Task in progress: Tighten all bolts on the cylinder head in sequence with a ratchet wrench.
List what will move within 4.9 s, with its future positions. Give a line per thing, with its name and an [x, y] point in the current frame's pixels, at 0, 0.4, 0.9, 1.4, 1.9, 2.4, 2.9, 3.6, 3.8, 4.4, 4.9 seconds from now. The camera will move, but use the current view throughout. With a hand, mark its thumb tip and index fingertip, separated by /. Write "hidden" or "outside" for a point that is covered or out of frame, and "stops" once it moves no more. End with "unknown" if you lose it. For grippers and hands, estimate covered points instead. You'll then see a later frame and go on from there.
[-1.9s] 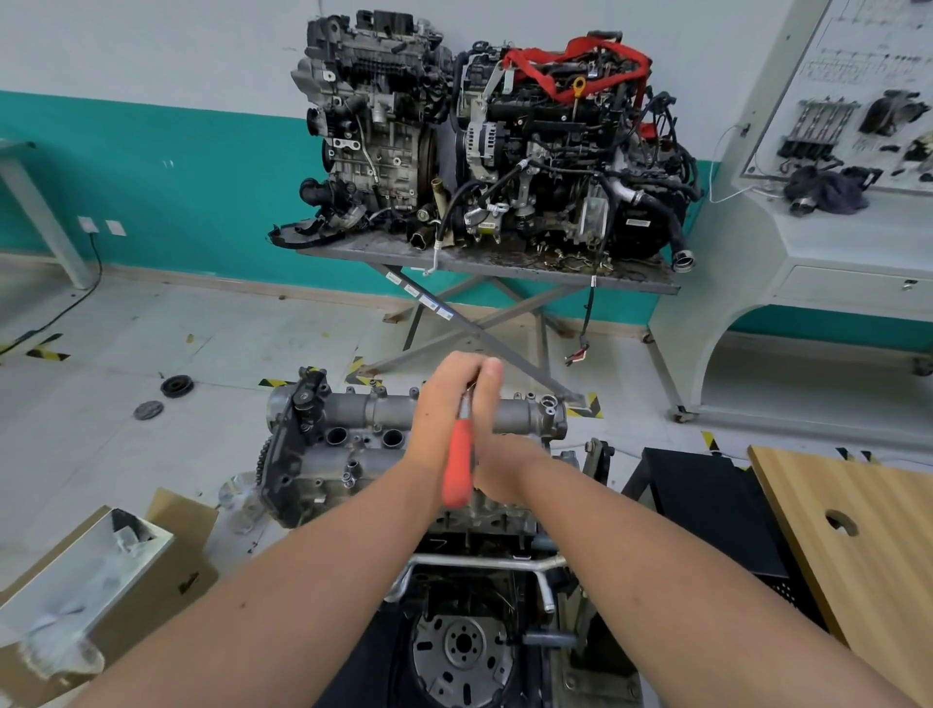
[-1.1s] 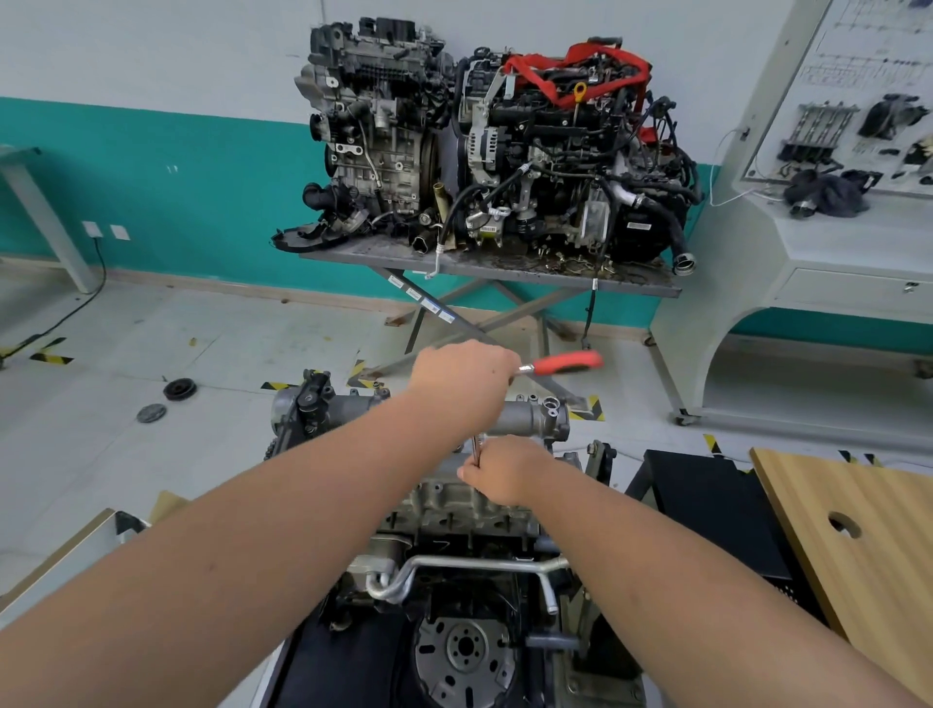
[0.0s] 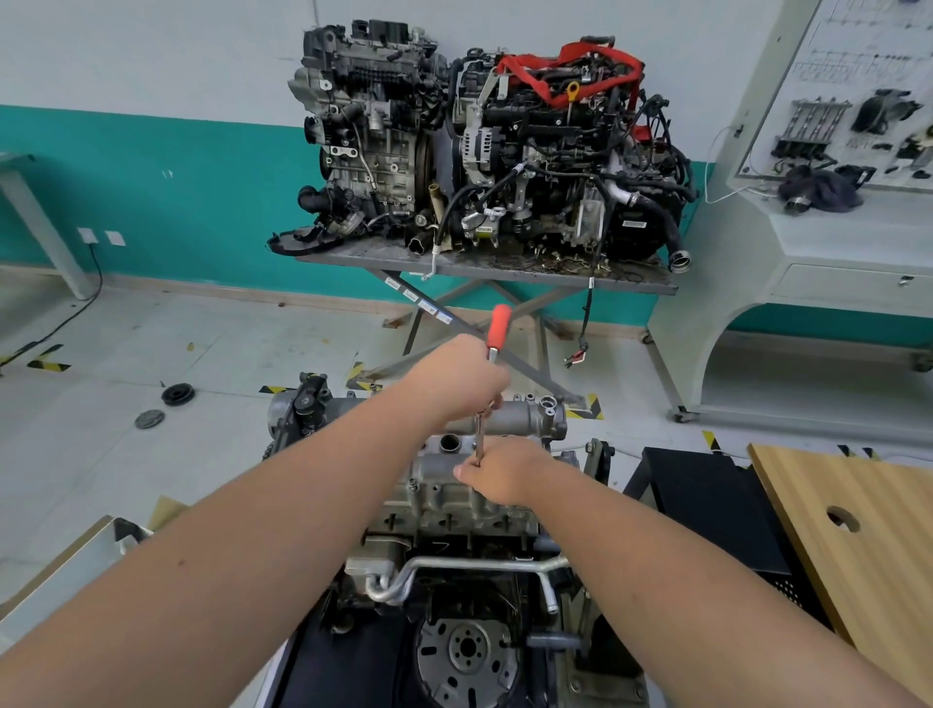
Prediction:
red-handled ratchet wrench with extension: [496, 340] [553, 436] [433, 360] [515, 345] [432, 419] [510, 345] [507, 435] [529, 351] [561, 395] [413, 405] [531, 359]
left hand: [489, 377]/[494, 387] [550, 396]/[511, 405] [481, 351]/[512, 379] [474, 371]/[483, 368] [461, 352]/[498, 365] [492, 368]/[490, 357] [525, 375]/[518, 391] [501, 378]/[499, 390] [523, 389]/[511, 391] [468, 361]/[511, 382] [510, 376]/[494, 379]
right hand: [458, 465]/[487, 495] [466, 458]/[465, 448] [467, 462]/[479, 490] [452, 464]/[478, 494] [474, 472]/[484, 492] [459, 463]/[484, 485] [469, 449]/[467, 443] [461, 462]/[484, 486] [473, 460]/[490, 483] [476, 472]/[470, 470] [466, 461]/[487, 484]

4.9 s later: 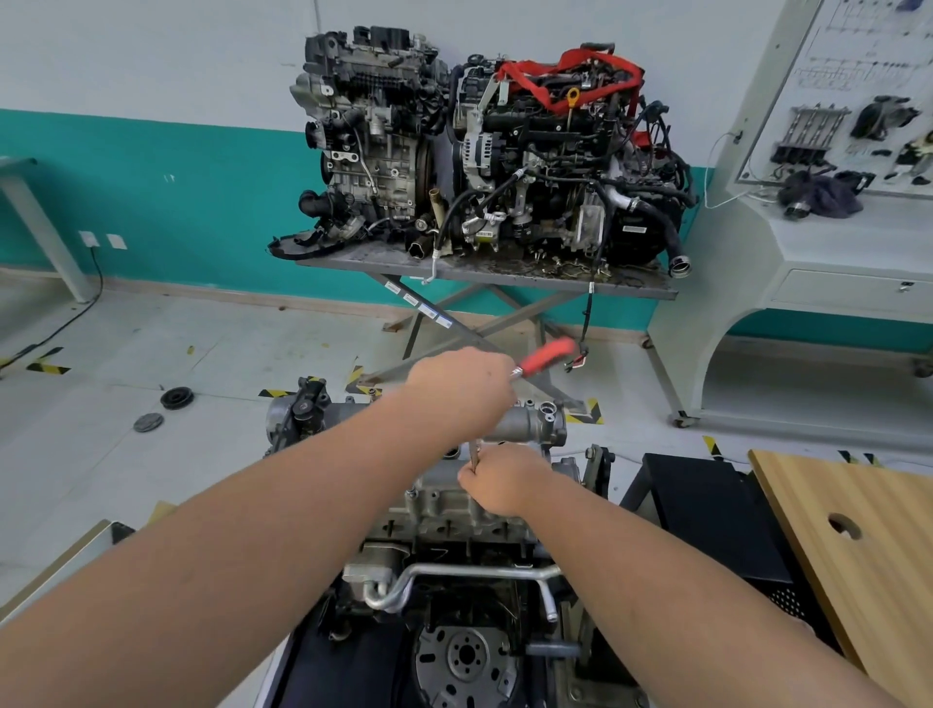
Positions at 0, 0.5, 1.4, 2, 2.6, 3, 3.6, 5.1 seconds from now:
red-handled ratchet wrench with extension: [531, 365] [512, 449] [561, 400] [422, 417] [563, 393] [557, 418] [414, 391] [452, 360]
left hand: [509, 383]/[493, 385] [543, 392]/[523, 396] [517, 400]/[518, 396] [465, 357]/[502, 374] [514, 399]/[517, 396] [528, 410]/[501, 408] [466, 357]/[498, 384] [481, 393]/[491, 383]
right hand: [465, 468]/[486, 491] [530, 447]/[501, 486] [464, 465]/[481, 483] [483, 467]/[490, 487] [467, 467]/[483, 485] [485, 454]/[481, 471] [482, 464]/[483, 478] [466, 466]/[486, 487]

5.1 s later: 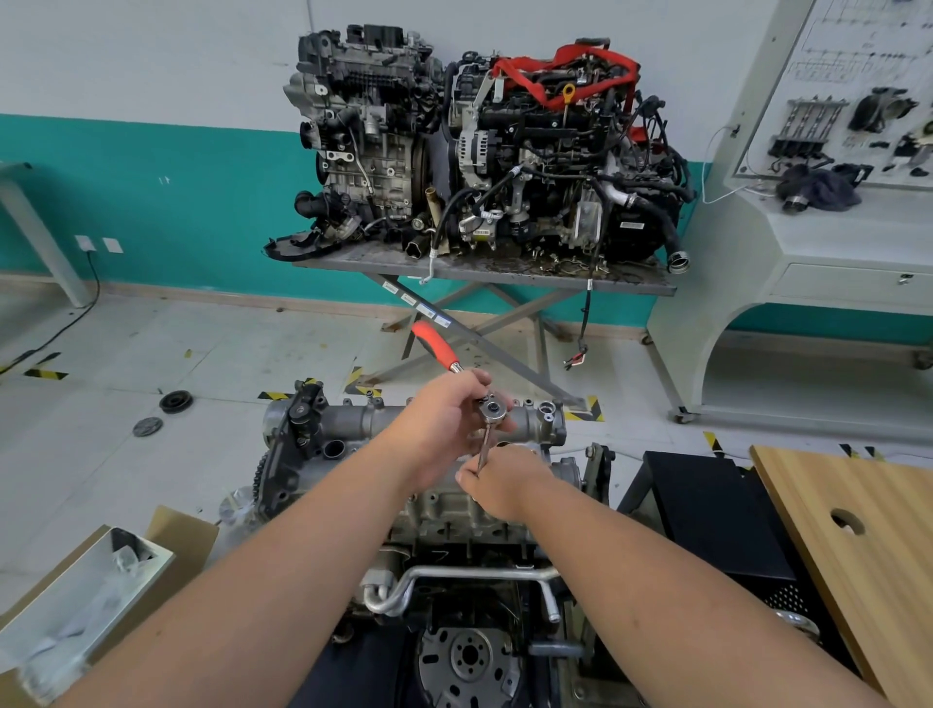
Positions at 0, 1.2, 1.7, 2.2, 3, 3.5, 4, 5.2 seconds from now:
red-handled ratchet wrench with extension: [449, 361] [557, 411] [567, 436] [566, 420] [559, 413] [533, 421] [427, 363] [480, 437]
left hand: [478, 394]/[488, 384] [538, 400]/[502, 404] [554, 425]/[529, 414] [545, 413]/[499, 389] [511, 395]/[499, 400] [531, 393]/[507, 389] [480, 355]/[501, 386] [514, 368]/[521, 373]
right hand: [464, 467]/[485, 488] [461, 467]/[479, 477] [467, 456]/[469, 448] [464, 467]/[488, 485] [461, 467]/[479, 482] [474, 460]/[470, 470] [468, 467]/[482, 488] [476, 446]/[478, 450]

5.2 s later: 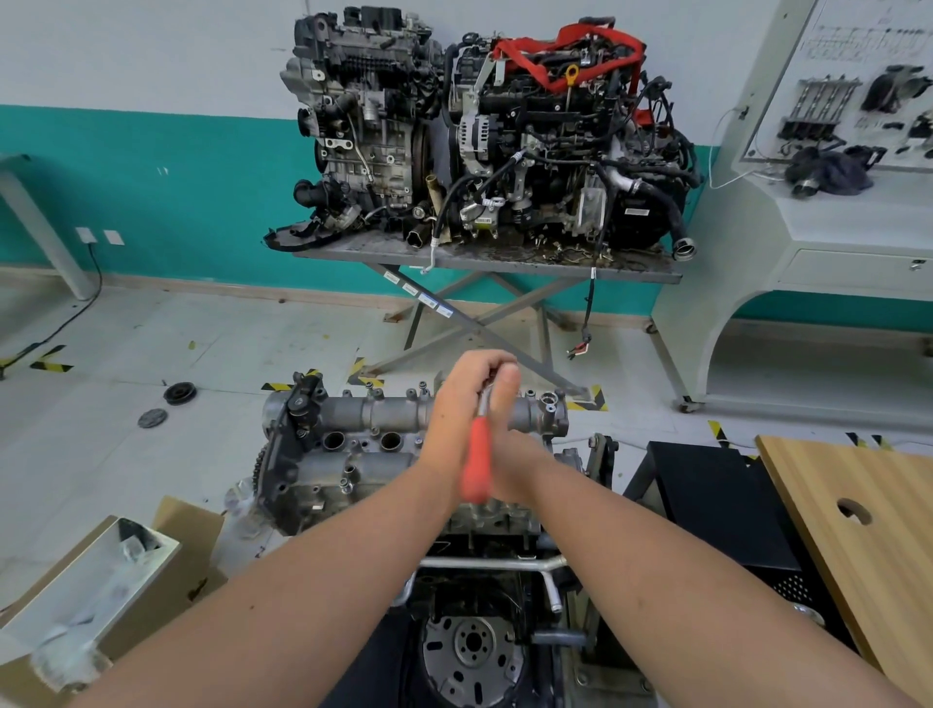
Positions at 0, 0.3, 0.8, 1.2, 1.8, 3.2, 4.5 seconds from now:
red-handled ratchet wrench with extension: [480, 429] [419, 360] [451, 337] [463, 334] [448, 341] [564, 377] [563, 377]
left hand: [514, 359]/[521, 364] [478, 350]/[495, 369] [479, 373]/[486, 378] [481, 377]/[488, 377] [486, 365]/[492, 363] [530, 386]/[517, 378] [519, 381]/[518, 377]
right hand: [477, 437]/[479, 441] [471, 461]/[482, 483] [462, 461]/[482, 482] [460, 462]/[483, 477] [463, 462]/[483, 477] [466, 457]/[487, 472] [463, 463]/[480, 484]

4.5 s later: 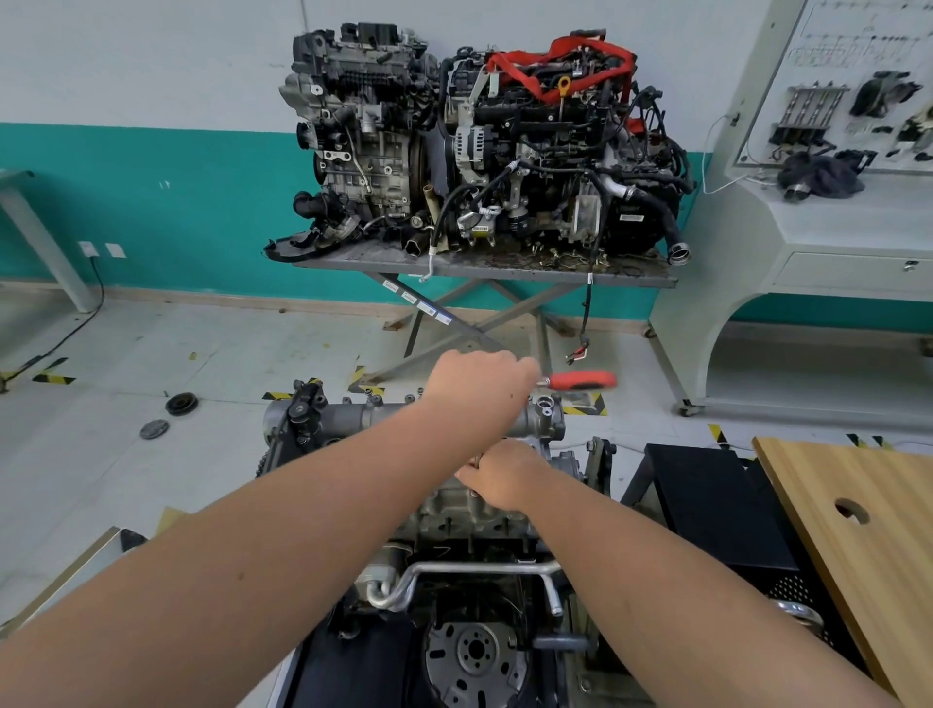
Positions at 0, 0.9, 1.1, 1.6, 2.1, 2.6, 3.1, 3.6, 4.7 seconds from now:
red-handled ratchet wrench with extension: [557, 381] [421, 363] [443, 348] [521, 424] [435, 356] [544, 427] [421, 358] [561, 398] [519, 354]
left hand: [514, 385]/[513, 381] [474, 378]/[482, 385] [471, 383]/[477, 400] [524, 396]/[488, 403] [474, 369]/[487, 382] [531, 409]/[495, 407] [457, 354]/[488, 379] [523, 396]/[509, 393] [475, 376]/[471, 390]
right hand: [461, 467]/[478, 487] [466, 472]/[481, 504] [472, 472]/[489, 511] [490, 430]/[469, 417] [469, 467]/[475, 496] [479, 446]/[472, 463] [469, 472]/[471, 496] [476, 463]/[485, 482] [465, 470]/[481, 486]

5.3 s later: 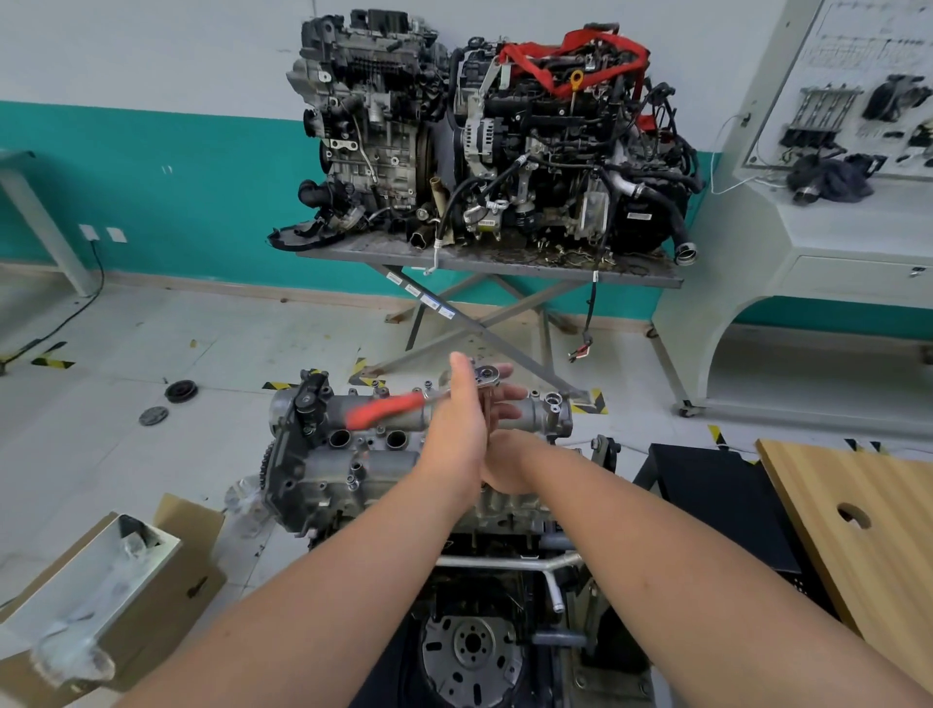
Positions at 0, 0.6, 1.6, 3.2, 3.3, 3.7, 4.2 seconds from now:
red-handled ratchet wrench with extension: [417, 400] [463, 335] [475, 433] [472, 334] [523, 343] [544, 409] [417, 401]
left hand: [459, 353]/[508, 367] [485, 346]/[495, 363] [512, 381]/[512, 360] [487, 367]/[493, 379] [507, 363]/[500, 375] [554, 381]/[501, 393] [466, 350]/[503, 365]
right hand: [484, 464]/[490, 488] [475, 459]/[492, 479] [474, 453]/[473, 471] [475, 463]/[490, 483] [476, 460]/[487, 478] [479, 457]/[475, 454] [476, 467]/[473, 479]

